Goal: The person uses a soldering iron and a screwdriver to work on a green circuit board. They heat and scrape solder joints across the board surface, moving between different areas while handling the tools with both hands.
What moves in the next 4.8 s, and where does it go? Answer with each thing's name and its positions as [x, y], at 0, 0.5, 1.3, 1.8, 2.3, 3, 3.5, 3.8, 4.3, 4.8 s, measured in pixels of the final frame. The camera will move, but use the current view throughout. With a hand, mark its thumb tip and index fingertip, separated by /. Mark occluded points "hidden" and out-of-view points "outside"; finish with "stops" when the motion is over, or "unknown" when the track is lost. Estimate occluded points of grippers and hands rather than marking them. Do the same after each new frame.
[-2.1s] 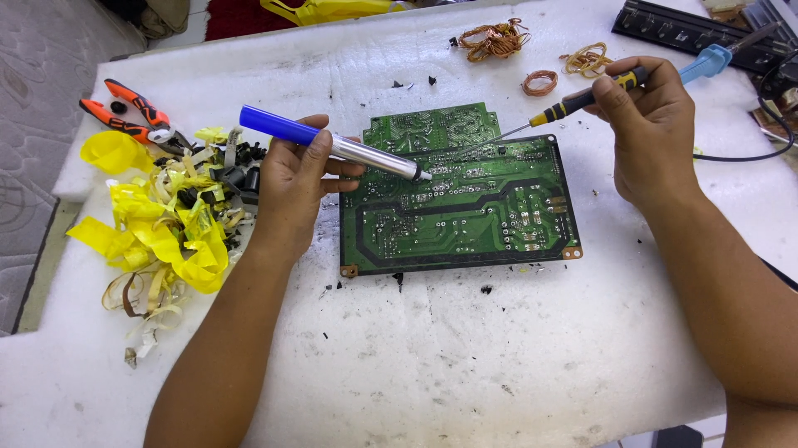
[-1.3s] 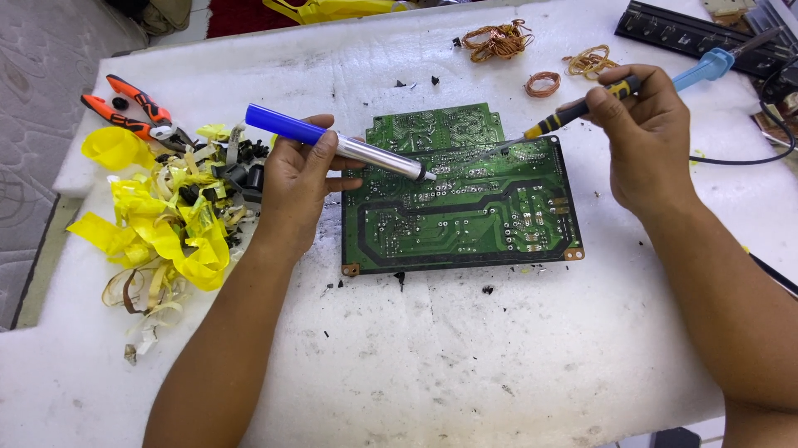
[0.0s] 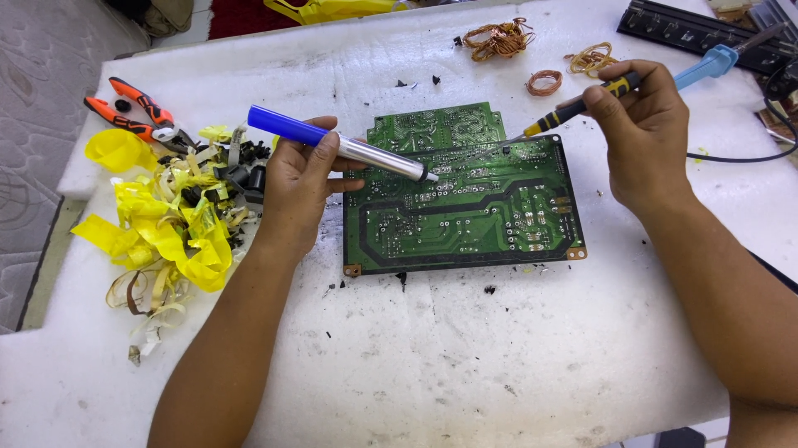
blue and silver desoldering pump: [342, 146] [341, 144] [325, 138] [329, 144] stops
black and yellow screwdriver: [557, 117] [565, 110] [551, 123] [541, 134] [558, 114] [560, 116] [556, 122] [562, 114] [548, 131] [557, 119]
left hand: [334, 139]/[335, 124] [334, 138]/[335, 123] [317, 127]/[310, 113] [322, 131]/[315, 113] [328, 136]/[314, 113] [333, 139]/[316, 114] stops
right hand: [588, 89]/[607, 72] [602, 83]/[620, 70] [583, 99]/[602, 81] [568, 110]/[585, 91] [591, 91]/[613, 72] [592, 90]/[614, 71] [590, 94]/[609, 75] [596, 87]/[616, 71] [580, 103]/[595, 84] [589, 90]/[607, 73]

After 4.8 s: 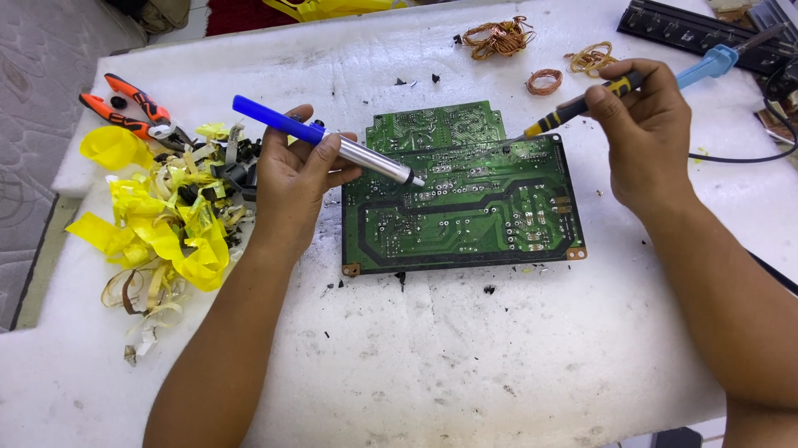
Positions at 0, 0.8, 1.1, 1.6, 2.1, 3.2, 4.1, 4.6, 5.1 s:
blue and silver desoldering pump: [330, 143] [316, 136] [315, 137] [320, 136] [321, 137] stops
black and yellow screwdriver: [557, 118] [565, 108] [561, 111] [575, 104] [557, 124] [566, 113] [560, 120] [563, 112] [573, 106]
right hand: [589, 90]/[608, 72] [600, 82]/[623, 67] [593, 85]/[616, 68] [614, 75]/[639, 61] [591, 96]/[608, 75] [601, 86]/[623, 62] [593, 90]/[611, 70] [599, 84]/[618, 66] [611, 76]/[632, 59]

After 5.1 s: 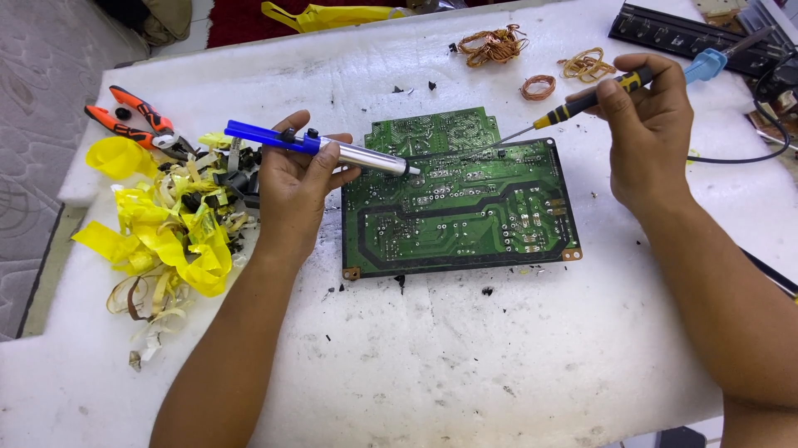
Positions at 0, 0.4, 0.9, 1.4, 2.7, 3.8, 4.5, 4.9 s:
black and yellow screwdriver: [566, 111] [560, 119] [572, 110] [555, 126] [546, 135] [564, 118] [574, 107] [572, 110]
right hand: [602, 82]/[622, 65] [592, 88]/[606, 68] [614, 75]/[628, 63] [589, 93]/[603, 76] [572, 103]/[583, 85] [604, 84]/[615, 69] [614, 74]/[630, 64] [611, 77]/[625, 64]

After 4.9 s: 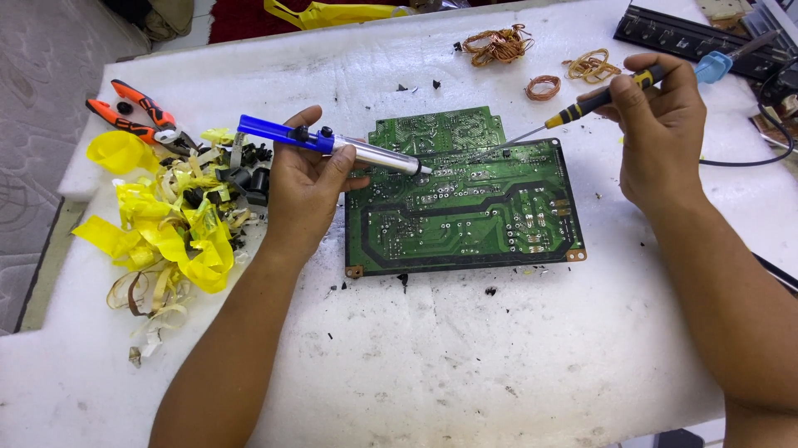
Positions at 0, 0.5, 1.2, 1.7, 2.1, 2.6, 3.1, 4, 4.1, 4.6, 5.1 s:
black and yellow screwdriver: [577, 111] [564, 125] [577, 112] [561, 132] [560, 130] [557, 128] [561, 125] [568, 117] [574, 113] [564, 122] [549, 138]
right hand: [617, 77]/[632, 65] [597, 93]/[610, 78] [617, 78]/[629, 67] [592, 97]/[602, 78] [589, 95]/[602, 78] [587, 97]/[599, 78] [593, 92]/[606, 72] [604, 85]/[620, 70] [615, 76]/[630, 67] [601, 88]/[614, 74] [579, 106]/[590, 87]

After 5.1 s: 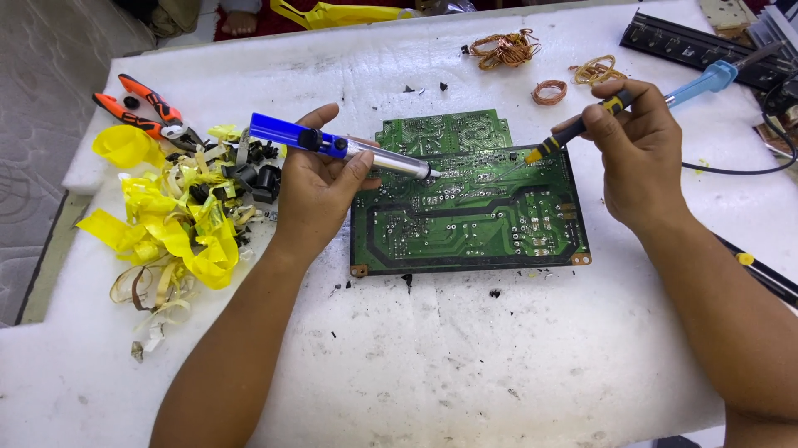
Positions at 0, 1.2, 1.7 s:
black and yellow screwdriver: [556, 141] [561, 130] [567, 121]
left hand: [369, 160]/[339, 111] [369, 154]/[327, 103] [377, 155]/[356, 124]
right hand: [587, 109]/[598, 91] [594, 102]/[611, 85] [603, 93]/[622, 77]

